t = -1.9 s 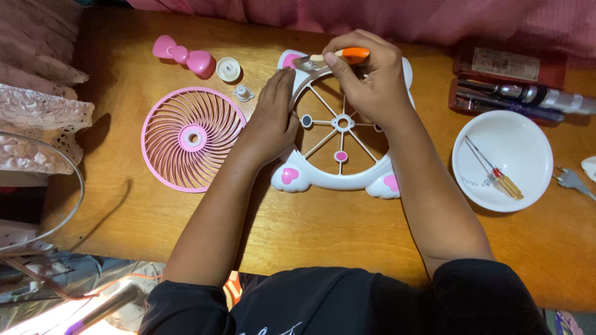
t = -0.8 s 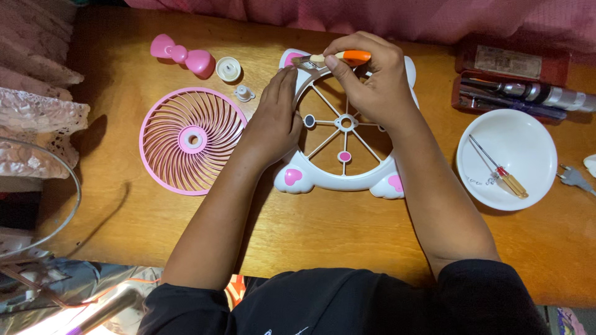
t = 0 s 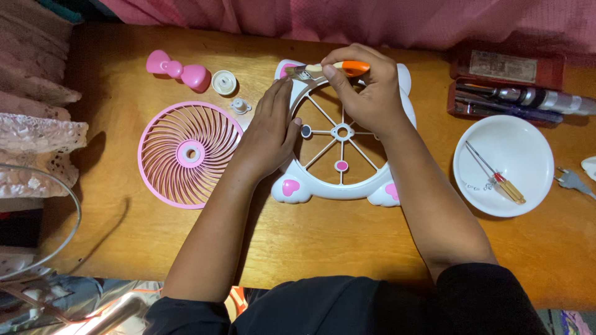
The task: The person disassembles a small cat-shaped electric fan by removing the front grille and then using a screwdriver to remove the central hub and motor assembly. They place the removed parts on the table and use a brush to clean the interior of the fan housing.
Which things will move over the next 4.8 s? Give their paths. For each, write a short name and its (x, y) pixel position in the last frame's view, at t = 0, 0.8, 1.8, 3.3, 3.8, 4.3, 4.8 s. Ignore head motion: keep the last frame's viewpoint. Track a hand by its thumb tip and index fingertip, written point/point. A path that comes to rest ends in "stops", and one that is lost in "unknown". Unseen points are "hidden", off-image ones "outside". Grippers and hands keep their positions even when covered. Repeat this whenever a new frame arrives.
paintbrush with orange-tipped handle: (329, 70) (328, 76) (322, 77) (324, 87) (330, 84) stops
right hand: (325, 69)/(326, 64) (327, 72)/(328, 68) (325, 76)/(326, 69) (330, 80)/(322, 85) (337, 78)/(330, 81) stops

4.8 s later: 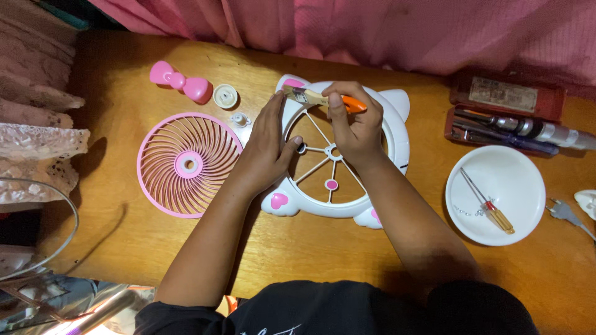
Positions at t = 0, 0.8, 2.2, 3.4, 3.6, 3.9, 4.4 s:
paintbrush with orange-tipped handle: (325, 100) (328, 101) (310, 91) (312, 135) (308, 136) (311, 138) (331, 140)
left hand: (300, 141)/(279, 93) (296, 139)/(276, 93) (272, 136)/(277, 106) (286, 135)/(283, 107) (290, 142)/(295, 122) (293, 154)/(300, 129) (300, 158)/(314, 126)
right hand: (331, 96)/(326, 97) (334, 96)/(330, 97) (300, 85)/(309, 91) (303, 129)/(306, 126) (299, 139)/(300, 131) (298, 147)/(299, 134) (317, 145)/(320, 134)

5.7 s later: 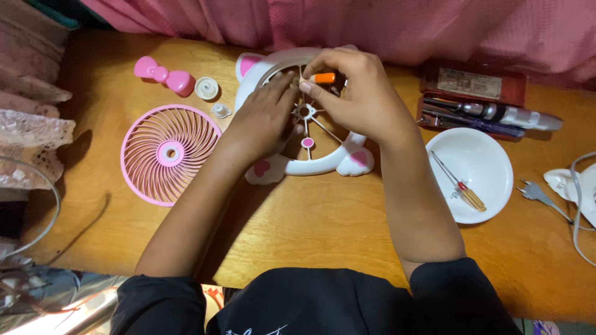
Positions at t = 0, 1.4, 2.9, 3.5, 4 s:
paintbrush with orange-tipped handle: (317, 83) (310, 83) (320, 65) stops
left hand: (298, 129)/(296, 82) (301, 122)/(292, 80) (298, 110)/(291, 91) (287, 111)/(290, 95) (294, 110)/(296, 97)
right hand: (306, 86)/(312, 72) (298, 89)/(303, 82) (308, 54)/(308, 58) stops

